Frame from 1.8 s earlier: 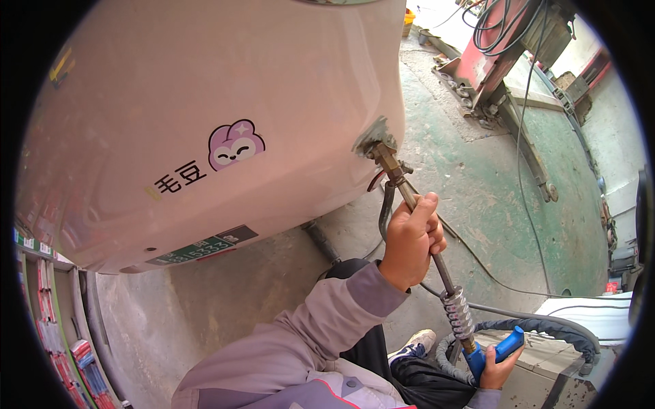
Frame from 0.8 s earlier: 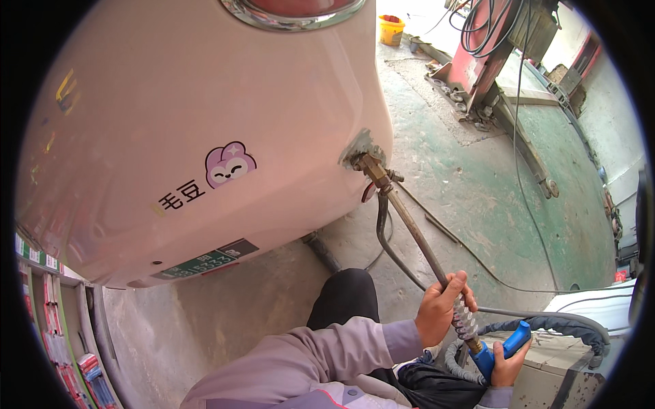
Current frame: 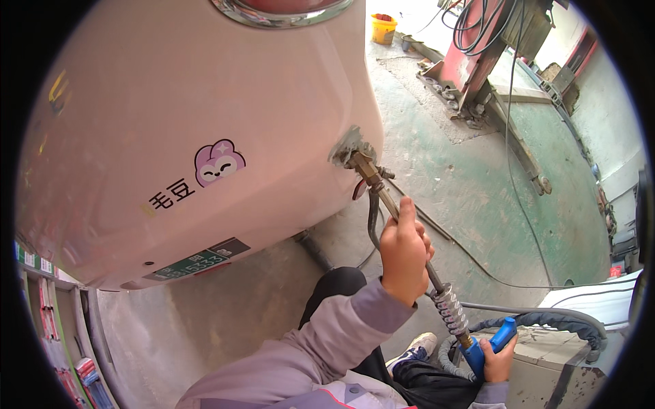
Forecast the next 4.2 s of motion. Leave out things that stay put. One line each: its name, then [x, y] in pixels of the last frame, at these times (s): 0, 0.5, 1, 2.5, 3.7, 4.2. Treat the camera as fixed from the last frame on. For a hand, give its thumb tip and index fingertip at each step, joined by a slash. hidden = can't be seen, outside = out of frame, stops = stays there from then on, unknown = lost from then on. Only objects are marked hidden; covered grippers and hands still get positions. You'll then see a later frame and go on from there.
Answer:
slide hammer dent puller with blue handle: [424, 261] [430, 253] [428, 255] [428, 265] [411, 276] [420, 285]
left hand: [405, 199]/[411, 225] [415, 196]/[415, 215] [414, 199]/[413, 218] [418, 209]/[415, 234] [394, 204]/[403, 230] [404, 217]/[417, 245]
right hand: [486, 343]/[515, 330] [491, 340]/[519, 325] [495, 341]/[525, 328] [497, 348]/[534, 340] [455, 345]/[467, 332] [458, 355]/[465, 348]

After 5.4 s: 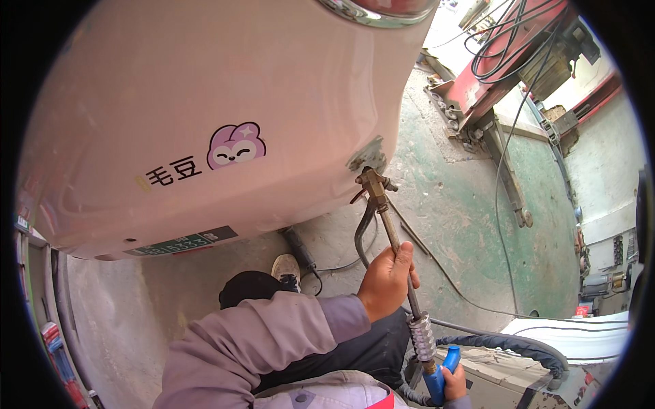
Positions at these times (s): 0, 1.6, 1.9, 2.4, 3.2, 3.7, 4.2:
slide hammer dent puller with blue handle: [408, 284] [409, 285] [409, 286] [417, 285] [421, 280] stops
left hand: [407, 244]/[409, 269] [439, 303]/[439, 327] [389, 208]/[398, 235] [400, 206]/[403, 235] [399, 203]/[404, 229] [401, 203]/[405, 228] [446, 284]/[453, 310]
right hand: [441, 368]/[447, 366] [449, 372]/[456, 371] [450, 372]/[458, 369] [452, 375]/[461, 372] [453, 372]/[461, 366] [451, 373]/[460, 364] [457, 370]/[460, 368]

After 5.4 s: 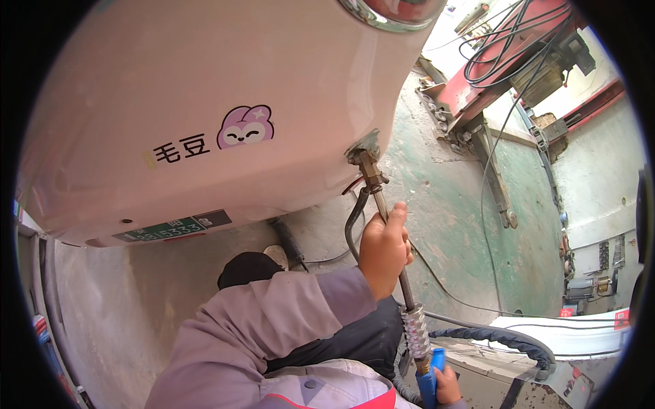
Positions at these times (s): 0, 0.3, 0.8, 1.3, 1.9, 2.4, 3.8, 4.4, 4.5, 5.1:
slide hammer dent puller with blue handle: [403, 278] [416, 276] [414, 274] [414, 274] [416, 276] [408, 272] [417, 271] [409, 269] [411, 269] [419, 267]
left hand: [401, 206]/[398, 225] [420, 218]/[412, 223] [415, 213]/[408, 218] [417, 222]/[415, 229] [416, 224]/[427, 254] [401, 198]/[405, 227] [420, 226]/[432, 255] [401, 182]/[393, 212] [404, 177]/[389, 212] [408, 175]/[403, 207]
right hand: [433, 369]/[437, 367] [433, 372]/[429, 372] [439, 366]/[436, 368] [444, 366]/[441, 365] [445, 365]/[442, 367] [442, 366]/[449, 362] [450, 362]/[456, 357] [448, 361]/[463, 350] [451, 361]/[471, 350] [454, 362]/[473, 349]

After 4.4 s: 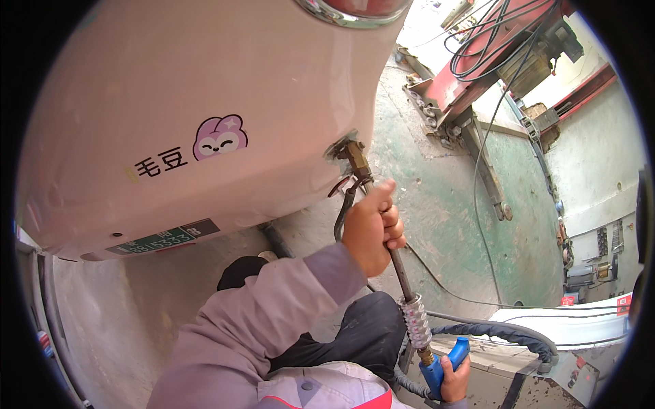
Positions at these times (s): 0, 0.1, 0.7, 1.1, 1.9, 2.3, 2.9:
left hand: [384, 181]/[377, 212] [386, 176]/[372, 212] [389, 174]/[386, 206] [387, 179]/[389, 206] [441, 296]/[438, 320] [424, 282]/[432, 308] [421, 277]/[429, 299]
right hand: [446, 359]/[461, 347] [450, 358]/[469, 346] [453, 359]/[472, 345] [452, 357]/[463, 348] [453, 358]/[461, 352] [440, 362]/[447, 356] [439, 357]/[442, 354]

